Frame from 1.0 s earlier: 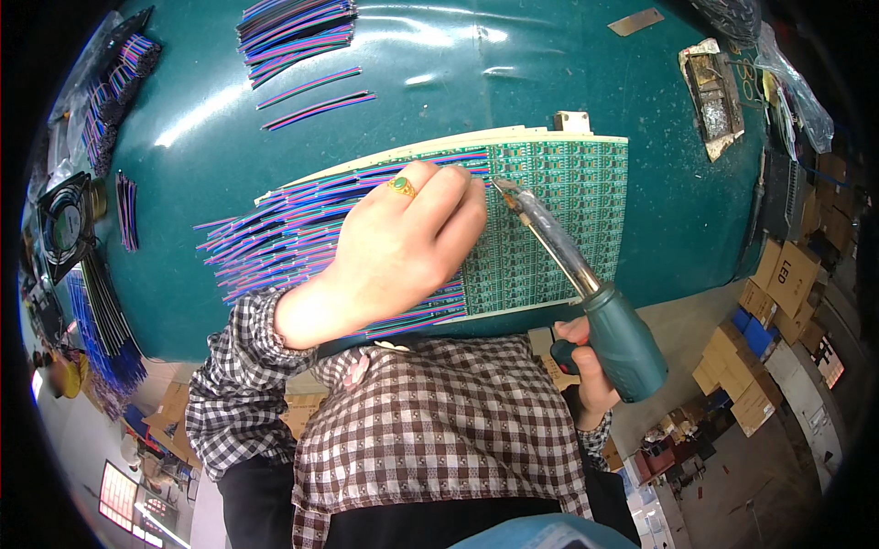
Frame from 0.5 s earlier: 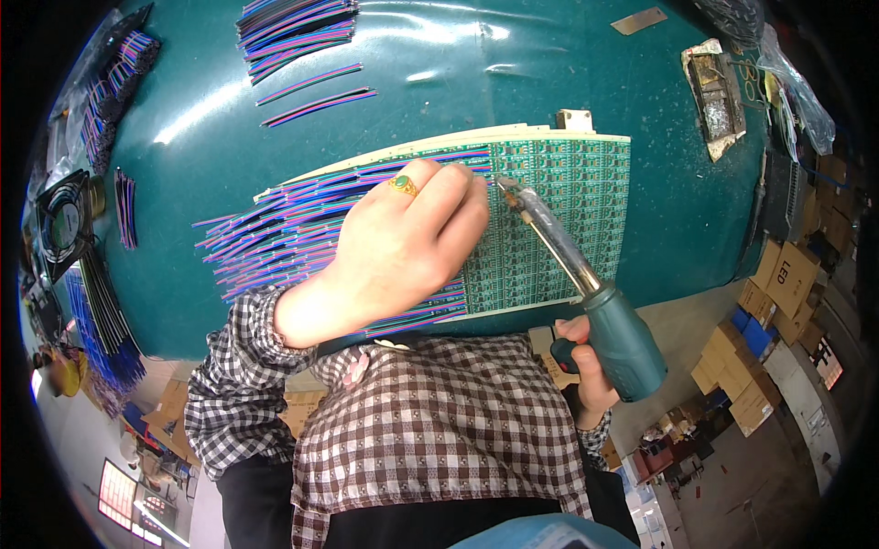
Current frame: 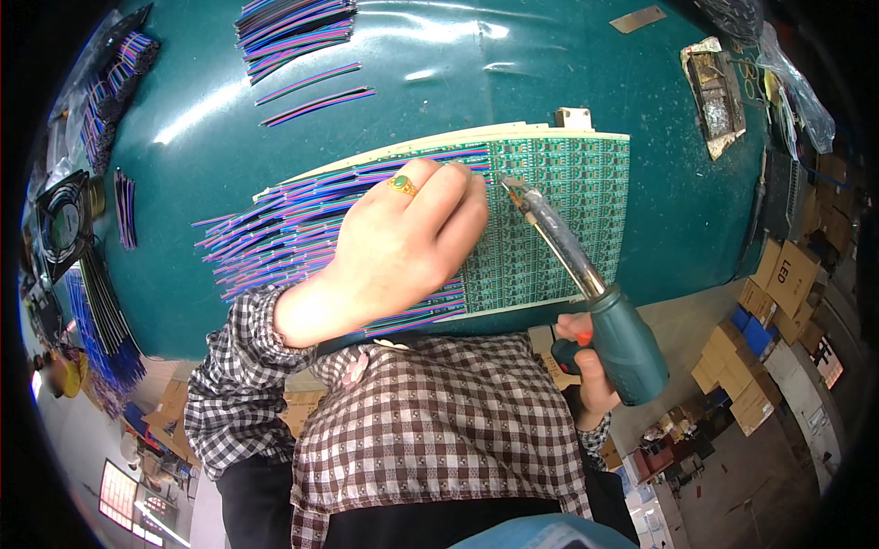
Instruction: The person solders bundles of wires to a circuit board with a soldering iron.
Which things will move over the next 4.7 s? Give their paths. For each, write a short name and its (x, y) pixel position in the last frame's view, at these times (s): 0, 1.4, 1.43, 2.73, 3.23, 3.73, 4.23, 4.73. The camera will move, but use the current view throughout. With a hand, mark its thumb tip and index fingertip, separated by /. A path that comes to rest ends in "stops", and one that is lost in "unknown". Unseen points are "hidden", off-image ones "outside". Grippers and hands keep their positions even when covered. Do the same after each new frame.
green soldering gun: (606, 307) (603, 306) (603, 306) (600, 302) (601, 303) (599, 300) (610, 303) (653, 273)
left hand: (444, 220)/(477, 181) (445, 219)/(476, 181) (445, 219)/(476, 181) (446, 220)/(477, 186) (447, 221)/(478, 186) (447, 220)/(479, 186) (446, 218)/(478, 183) (320, 105)/(324, 92)
right hand: (560, 353)/(594, 302) (556, 356)/(592, 304) (554, 357)/(591, 305) (553, 353)/(592, 302) (554, 352)/(591, 302) (548, 353)/(589, 303) (580, 349)/(582, 313) (642, 329)/(630, 278)

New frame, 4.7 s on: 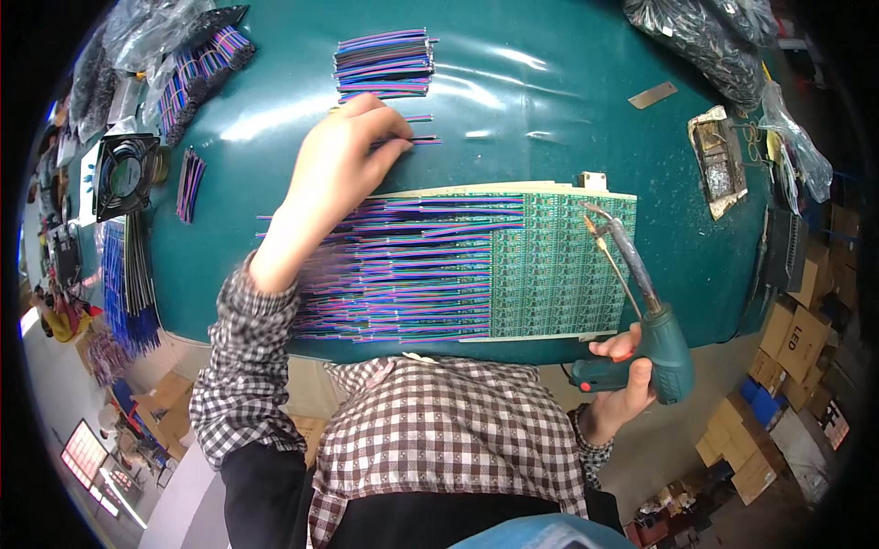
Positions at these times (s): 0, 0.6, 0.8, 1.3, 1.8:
green soldering gun: (655, 316) (650, 322) (647, 323) (649, 333) (636, 340)
short multicolored wire bundle: (416, 139) (412, 140) (405, 116) (495, 217) (507, 221)
left hand: (396, 142)/(401, 132) (399, 139)/(392, 133) (390, 125)/(385, 119) (474, 251)/(496, 228) (492, 263)/(511, 232)
right hand: (644, 363)/(636, 322) (636, 365)/(629, 324) (632, 367)/(626, 325) (634, 374)/(630, 332) (617, 382)/(613, 341)

